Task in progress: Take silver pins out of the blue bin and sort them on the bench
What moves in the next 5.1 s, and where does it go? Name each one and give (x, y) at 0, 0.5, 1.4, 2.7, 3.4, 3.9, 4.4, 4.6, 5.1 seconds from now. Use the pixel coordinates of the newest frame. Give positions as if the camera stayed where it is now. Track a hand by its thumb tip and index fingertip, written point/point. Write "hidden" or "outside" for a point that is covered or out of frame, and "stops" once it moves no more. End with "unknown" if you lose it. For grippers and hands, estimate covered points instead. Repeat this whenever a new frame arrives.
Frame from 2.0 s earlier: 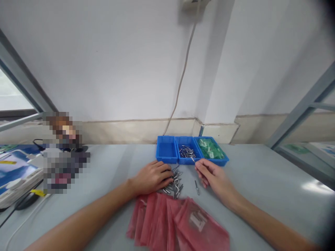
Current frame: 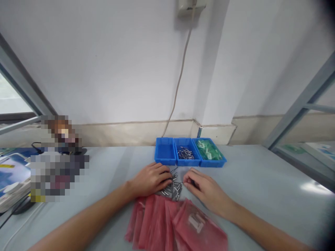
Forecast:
silver pin: (182, 183) (184, 177) (186, 171) stops
right hand: (186, 181)/(187, 186) (188, 174)/(190, 180) (189, 172)/(188, 175) (189, 171)/(191, 179) (190, 169)/(191, 181) (190, 170)/(192, 181) (190, 171)/(193, 180) (190, 171)/(192, 179) (190, 171)/(191, 178)

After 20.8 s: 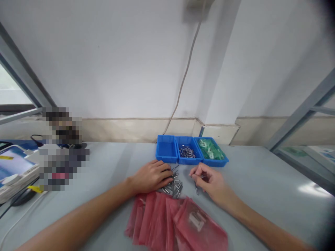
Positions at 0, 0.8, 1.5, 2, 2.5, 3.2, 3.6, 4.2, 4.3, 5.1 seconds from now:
silver pin: (191, 174) (192, 166) (193, 168) (192, 167) (191, 166) (192, 165) (191, 166) stops
right hand: (192, 174)/(201, 181) (194, 167)/(195, 174) (192, 168)/(195, 171) (192, 168)/(195, 172) (193, 167)/(194, 172) (195, 165)/(193, 173) (193, 168)/(193, 172) (191, 169)/(194, 174) stops

